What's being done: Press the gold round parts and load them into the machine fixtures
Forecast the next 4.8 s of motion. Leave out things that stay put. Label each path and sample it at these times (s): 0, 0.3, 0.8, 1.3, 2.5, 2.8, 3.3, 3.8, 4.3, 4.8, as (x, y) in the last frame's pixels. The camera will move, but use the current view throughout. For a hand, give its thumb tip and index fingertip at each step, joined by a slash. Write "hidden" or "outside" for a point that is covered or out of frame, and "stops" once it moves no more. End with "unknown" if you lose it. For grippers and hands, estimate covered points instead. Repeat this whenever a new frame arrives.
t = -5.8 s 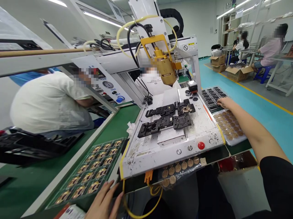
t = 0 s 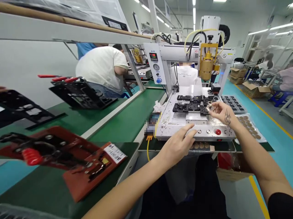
gold round part: (211, 108) (218, 98) (237, 102) (211, 101) (204, 100) stops
gold round part: hidden (211, 102) (210, 103) (203, 90) (182, 154) (184, 157) (185, 157) (190, 158) (182, 157) (181, 162)
thin brown disc: hidden hidden hidden hidden hidden hidden hidden (205, 156) (200, 156) (198, 160)
left hand: (192, 139)/(197, 132) (202, 115)/(204, 112) (213, 106)/(208, 103) (205, 94)/(203, 90) (184, 160)/(186, 152) (186, 163)/(187, 155) (185, 163)/(188, 156) (191, 162)/(191, 157) (187, 163)/(184, 154) (179, 162)/(186, 155)
right hand: (208, 113)/(210, 108) (217, 100)/(220, 98) (233, 106)/(235, 103) (210, 104)/(211, 102) (228, 132)/(233, 133) (191, 152)/(188, 150) (191, 155)/(189, 155) (205, 155)/(205, 154) (200, 154)/(202, 155) (198, 157)/(202, 162)

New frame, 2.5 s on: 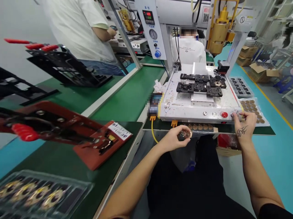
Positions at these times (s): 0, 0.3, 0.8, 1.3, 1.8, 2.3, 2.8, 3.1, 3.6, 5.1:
gold round part: (186, 134) (187, 136) (188, 137) (192, 137) (186, 136) (185, 141) (184, 143) (185, 144) (186, 144) (181, 142)
thin brown disc: hidden hidden hidden (207, 136) (203, 136) (203, 140) (196, 142) (190, 145) (190, 145) (186, 141)
left hand: (188, 139)/(189, 132) (189, 142)/(190, 135) (188, 142)/(190, 136) (193, 141)/(193, 137) (192, 142)/(188, 134) (185, 141)/(190, 135) (184, 143)/(190, 136) (186, 144)/(192, 136) (187, 145)/(192, 137) (188, 146)/(187, 142)
right hand: (233, 116)/(237, 117) (194, 132)/(191, 131) (194, 135)/(191, 135) (208, 136)/(207, 135) (204, 134)/(206, 136) (203, 137)/(206, 142) (197, 140)/(200, 145) (191, 143)/(195, 147) (192, 143)/(197, 147) (188, 142)/(189, 142)

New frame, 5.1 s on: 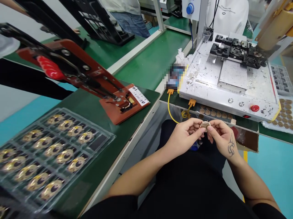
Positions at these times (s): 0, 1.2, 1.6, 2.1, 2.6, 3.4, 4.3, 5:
gold round part: (205, 125) (170, 111) (156, 97) (133, 99) (128, 99) (121, 105) stops
gold round part: (126, 106) (126, 106) (126, 106) (123, 104) (103, 109) (44, 124) (112, 123) (123, 124)
thin brown disc: (205, 125) (172, 110) (159, 96) hidden hidden hidden hidden hidden
red toggle press lever: (50, 68) (50, 68) outside outside outside hidden (44, 64) (44, 64)
left hand: (207, 130)/(206, 126) (127, 90)/(129, 93) unknown
right hand: (208, 126)/(207, 126) (174, 117)/(167, 106) (157, 103)/(156, 93) (136, 104)/(135, 97) (133, 101)/(133, 97) unknown

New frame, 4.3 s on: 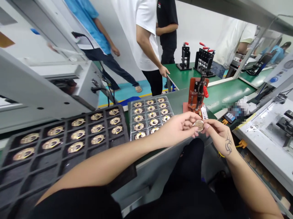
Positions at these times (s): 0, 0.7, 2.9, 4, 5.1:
gold round part: (199, 125) (211, 133) (69, 150) hidden hidden
gold round part: (155, 130) (155, 130) (155, 130) (240, 142) outside
left hand: (201, 131)/(202, 122) (209, 133)/(203, 128) (90, 142)/(93, 142) (241, 147)/(242, 148) outside
right hand: (204, 125)/(200, 124) (211, 130)/(206, 130) (207, 147)/(206, 144) (236, 150)/(238, 138) outside

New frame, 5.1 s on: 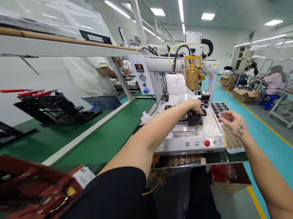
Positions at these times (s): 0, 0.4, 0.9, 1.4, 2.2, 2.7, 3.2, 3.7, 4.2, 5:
gold round part: (201, 110) (194, 98) (163, 120) (151, 160) (159, 180) (157, 180) (158, 185) (152, 191) (154, 194) (154, 198)
gold round part: (222, 115) (200, 111) (198, 111) (192, 109) stops
thin brown disc: hidden hidden hidden hidden hidden hidden (184, 174) (182, 181) (179, 188) (167, 195)
left hand: (202, 115)/(199, 111) (195, 102)/(192, 101) (168, 125)/(168, 119) (159, 161)/(160, 152) (167, 187)/(169, 178) (166, 187)/(168, 178) (170, 193)/(169, 178) (160, 188)/(169, 178) (161, 192)/(170, 180) (161, 196)/(172, 181)
right hand: (219, 118)/(222, 114) (199, 113)/(201, 111) (198, 112)/(198, 112) (219, 134)/(223, 134) (173, 170)/(171, 167) (171, 190)/(168, 191) (182, 172)/(185, 171) (182, 178)/(186, 181) (180, 183)/(185, 189) (170, 191)/(175, 196)

